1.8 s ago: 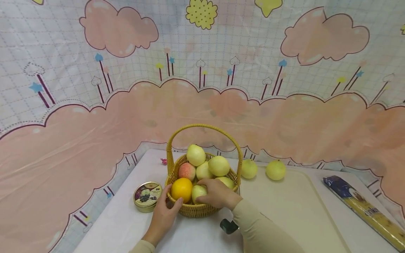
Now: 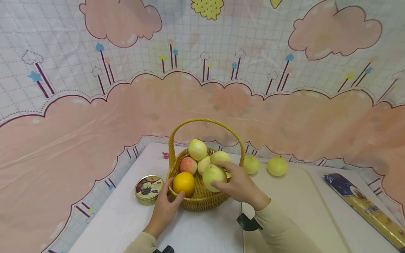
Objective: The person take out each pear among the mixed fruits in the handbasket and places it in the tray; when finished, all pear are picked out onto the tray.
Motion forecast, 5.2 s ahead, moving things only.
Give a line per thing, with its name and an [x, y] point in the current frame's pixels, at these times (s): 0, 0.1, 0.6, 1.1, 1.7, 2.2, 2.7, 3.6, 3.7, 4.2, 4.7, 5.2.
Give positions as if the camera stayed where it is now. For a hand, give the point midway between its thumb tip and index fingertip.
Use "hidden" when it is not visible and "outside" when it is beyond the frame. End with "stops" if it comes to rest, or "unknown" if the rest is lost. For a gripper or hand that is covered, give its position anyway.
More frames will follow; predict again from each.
pale yellow-green pear: [214, 178] [220, 178] [255, 181] [266, 182] [254, 181] [251, 182] stops
right hand: [209, 173] [216, 173] [250, 175] [261, 174] [250, 174] [246, 176] [249, 179] [248, 175] [248, 175] [248, 174] [230, 180] [217, 172]

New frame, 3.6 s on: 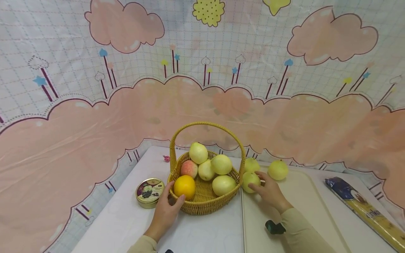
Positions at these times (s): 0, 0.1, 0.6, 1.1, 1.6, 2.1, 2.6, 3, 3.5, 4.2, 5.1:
pale yellow-green pear: [221, 164] [221, 164] [221, 164] [221, 164] [221, 164] [220, 165] [219, 165] [219, 165] [218, 165] [217, 167] [225, 175]
right hand: [248, 178] [249, 178] [248, 177] [230, 183] [218, 175] [213, 164] [212, 162] [211, 162] [211, 163] [212, 164] [221, 174]

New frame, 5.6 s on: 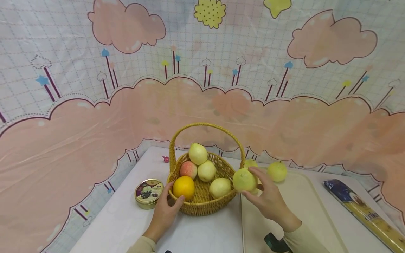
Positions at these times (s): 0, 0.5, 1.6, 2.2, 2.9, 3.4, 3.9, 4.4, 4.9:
pale yellow-green pear: [245, 181] [266, 186] [281, 192] [281, 191] [278, 186] stops
right hand: [240, 181] [260, 184] [278, 188] [279, 187] [276, 183] [276, 183] [276, 183] [277, 182] [269, 177]

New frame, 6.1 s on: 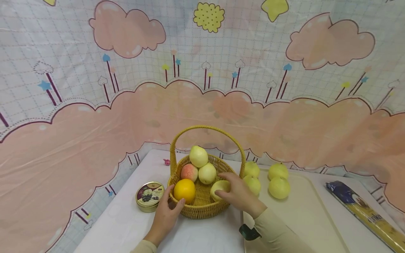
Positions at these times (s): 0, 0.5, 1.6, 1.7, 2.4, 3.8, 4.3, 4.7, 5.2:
pale yellow-green pear: [221, 190] [220, 191] [214, 191] [215, 191] [213, 191] [211, 194] [210, 194] [210, 191] [215, 188]
right hand: [212, 182] [211, 181] [209, 180] [209, 181] [207, 183] [203, 188] [202, 189] [203, 186] [208, 183]

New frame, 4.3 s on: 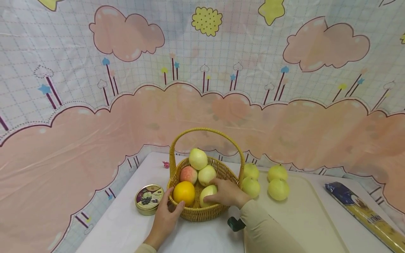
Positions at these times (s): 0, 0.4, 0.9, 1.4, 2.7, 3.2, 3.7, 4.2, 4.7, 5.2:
pale yellow-green pear: [209, 196] [210, 193] [214, 190] [227, 195] [251, 203] stops
right hand: [201, 191] [203, 188] [208, 184] [221, 190] [244, 199] [244, 201] [246, 201] [247, 200] stops

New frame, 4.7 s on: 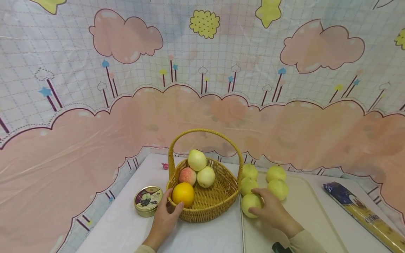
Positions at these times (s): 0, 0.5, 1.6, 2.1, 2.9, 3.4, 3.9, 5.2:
right hand: [246, 199] [245, 198] [213, 192] [205, 190] [204, 181] [204, 177] stops

